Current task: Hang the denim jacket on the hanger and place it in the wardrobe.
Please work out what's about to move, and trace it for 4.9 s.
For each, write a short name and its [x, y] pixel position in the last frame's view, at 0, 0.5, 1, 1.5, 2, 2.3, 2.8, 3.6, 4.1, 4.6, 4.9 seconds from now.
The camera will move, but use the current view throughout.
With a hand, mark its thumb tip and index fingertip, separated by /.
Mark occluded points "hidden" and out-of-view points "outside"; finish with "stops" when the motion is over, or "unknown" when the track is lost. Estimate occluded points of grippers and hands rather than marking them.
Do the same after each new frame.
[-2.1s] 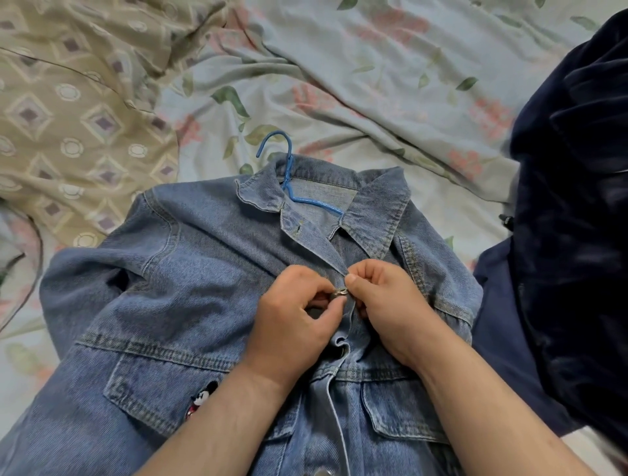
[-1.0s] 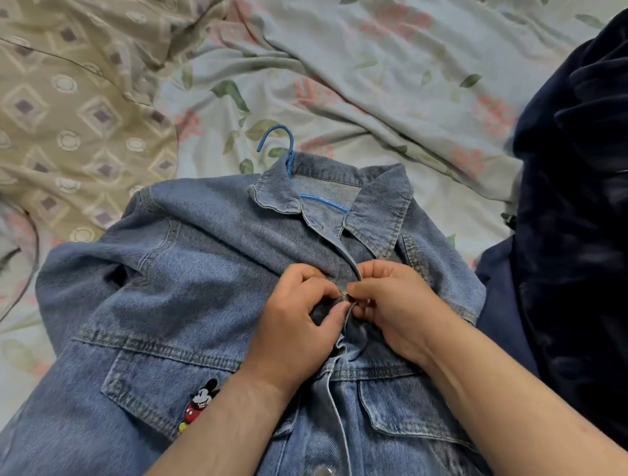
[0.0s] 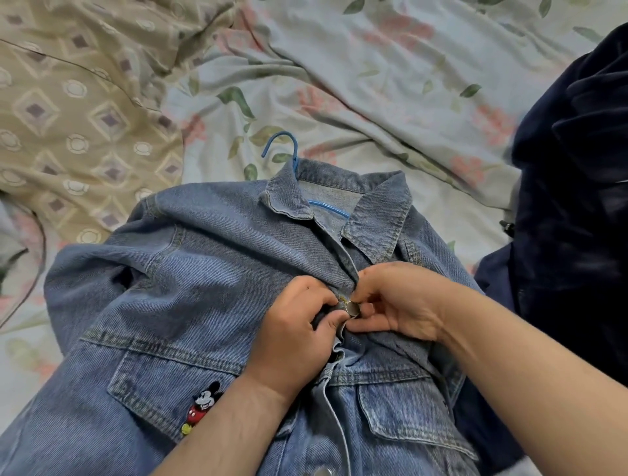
blue denim jacket: [267, 336] [286, 322] [307, 301] [325, 281] [324, 283] [322, 284] [317, 277] [303, 268] [305, 282] [304, 278] [301, 278]
left hand: [340, 309]/[332, 305] [284, 179]/[309, 158] [318, 157]/[322, 164] [332, 168]/[310, 172] [328, 169]/[309, 173] [328, 166]/[310, 172] [326, 164]/[308, 171] [342, 204]/[332, 209] [353, 200]/[327, 195] [327, 197]/[318, 202] [325, 191]/[324, 201]
right hand: [350, 302]/[352, 293] [385, 191]/[376, 194] [385, 167]/[387, 173] [377, 170]/[384, 185] [366, 179]/[382, 188] [369, 179]/[383, 189] [370, 178]/[383, 189] [370, 193]/[357, 187] [372, 208]/[355, 200] [352, 206]/[347, 197] [351, 197]/[348, 199]

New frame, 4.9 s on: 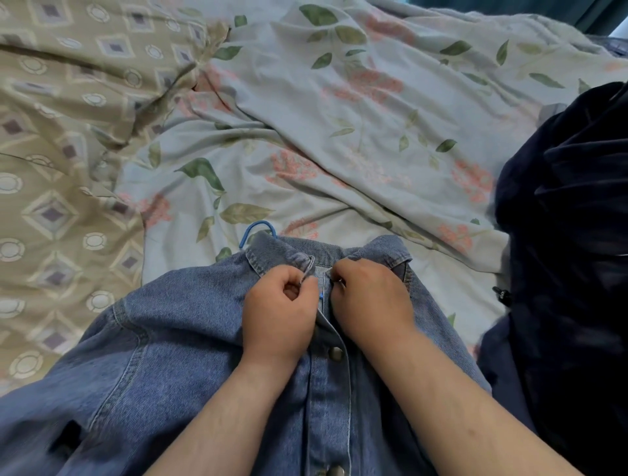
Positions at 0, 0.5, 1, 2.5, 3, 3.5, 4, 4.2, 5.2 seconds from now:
blue denim jacket: [289, 378] [287, 381] [287, 383] [287, 384] [285, 387] [275, 390] [281, 390] [281, 389] [284, 426]
left hand: [309, 276]/[309, 290] [326, 292]/[325, 301] [320, 292]/[316, 303] [325, 292]/[326, 286] [321, 286]/[327, 284] [282, 292]/[259, 259] [289, 293]/[262, 287] [276, 284]/[263, 286] [242, 225]/[245, 252]
right hand: [338, 277]/[334, 276] [339, 289]/[333, 288] [336, 285]/[340, 277] [333, 292]/[339, 283] [337, 285]/[333, 285] [338, 261]/[339, 286] [327, 270]/[334, 291] [325, 270]/[332, 291] [330, 272]/[340, 289]

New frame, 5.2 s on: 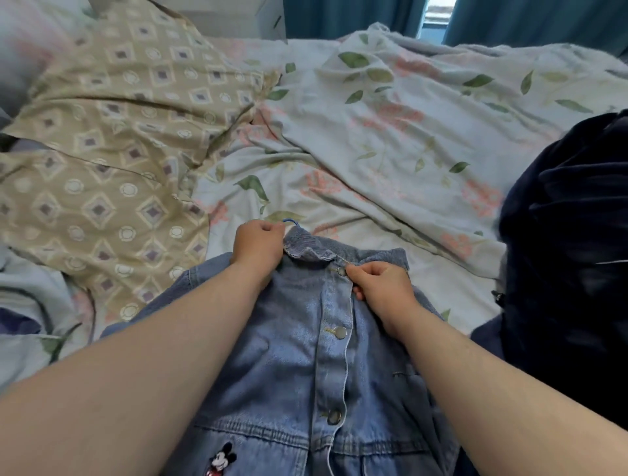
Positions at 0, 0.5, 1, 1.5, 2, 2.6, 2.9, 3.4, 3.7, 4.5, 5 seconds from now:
blue denim jacket: [299, 378] [291, 474] hidden hidden hidden hidden hidden hidden hidden hidden hidden
blue clothes hanger: [294, 225] [390, 120] hidden hidden hidden hidden hidden hidden hidden hidden hidden
left hand: [279, 225]/[280, 244] [343, 29]/[364, 26] unknown
right hand: [344, 265]/[351, 279] [509, 184]/[491, 176] unknown

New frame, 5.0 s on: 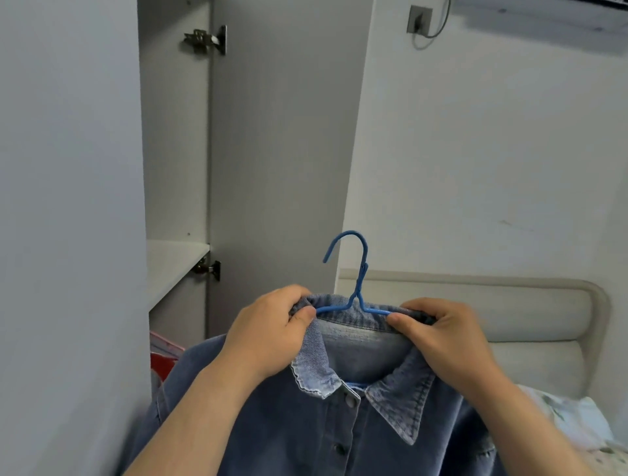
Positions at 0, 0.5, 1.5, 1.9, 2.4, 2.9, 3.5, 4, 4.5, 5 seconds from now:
blue denim jacket: [329, 412] [282, 400] [223, 413] [214, 434] [193, 419] [155, 404] [127, 383] [111, 370] [97, 377] [93, 391]
blue clothes hanger: [356, 295] [292, 292] [227, 353] [222, 387] [204, 384] [175, 353] [145, 347] [141, 342] [118, 338] [121, 359]
left hand: [311, 304]/[312, 306] [259, 299]/[254, 311] [219, 365]/[202, 377] [200, 386]/[189, 401] [166, 385]/[155, 395] [135, 351]/[110, 357] [76, 326]/[41, 321] [80, 322]/[55, 330] [69, 330]/[55, 330] [71, 329]/[56, 329]
right hand: [388, 315]/[390, 323] [317, 307]/[319, 311] [242, 368]/[243, 361] [235, 378]/[242, 382] [255, 385]/[252, 382] [217, 363]/[230, 375] [193, 355]/[200, 365] [184, 360]/[201, 371] [163, 348]/[164, 360] [158, 364]/[168, 373]

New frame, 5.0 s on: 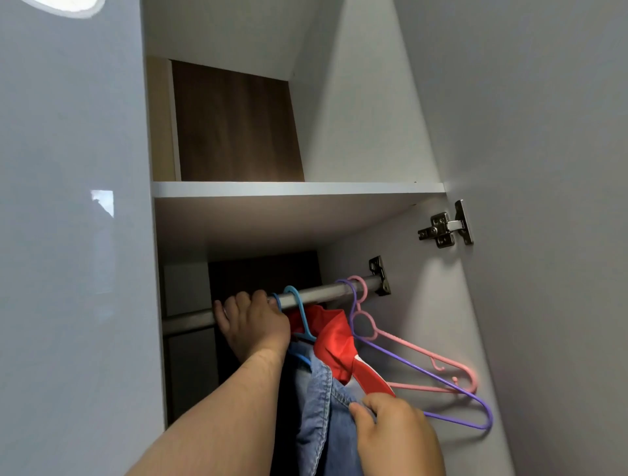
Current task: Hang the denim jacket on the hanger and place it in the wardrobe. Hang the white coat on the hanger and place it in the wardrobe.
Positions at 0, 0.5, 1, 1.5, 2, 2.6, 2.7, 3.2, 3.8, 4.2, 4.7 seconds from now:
blue denim jacket: [324, 417] [325, 431] outside outside outside outside outside hidden hidden hidden hidden
blue clothes hanger: [291, 348] [291, 351] [270, 355] [270, 355] [270, 355] hidden hidden hidden hidden hidden hidden
left hand: [268, 298]/[265, 299] [267, 297]/[264, 298] [276, 317]/[266, 300] [329, 410]/[321, 347] outside unknown
right hand: [348, 388]/[362, 416] [346, 416]/[367, 439] [363, 422]/[367, 434] [411, 466]/[409, 394] outside unknown

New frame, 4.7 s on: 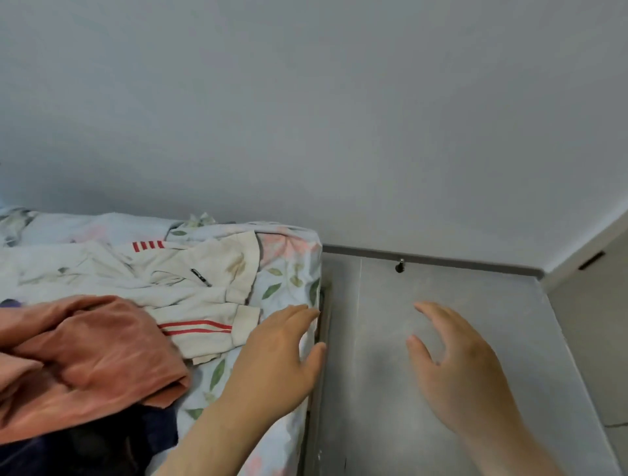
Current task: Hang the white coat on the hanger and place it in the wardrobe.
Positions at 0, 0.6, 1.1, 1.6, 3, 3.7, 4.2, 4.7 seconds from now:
white coat with red stripes: [147, 280] [147, 280] [147, 280] [147, 280] [159, 275] [158, 282] [148, 260] [107, 172]
left hand: [324, 335]/[321, 300] [123, 177]/[120, 157] [110, 185]/[88, 195] [159, 249]/[152, 265] [241, 299]/[242, 300] [156, 292]/[146, 292] [133, 266]/[125, 269] [20, 116]/[45, 133]
right hand: [411, 344]/[412, 309] [244, 124]/[239, 100] [154, 119]/[136, 119] [176, 196]/[161, 196] [236, 265]/[238, 243] [150, 269]/[161, 262] [139, 230]/[155, 226] [49, 122]/[22, 121]

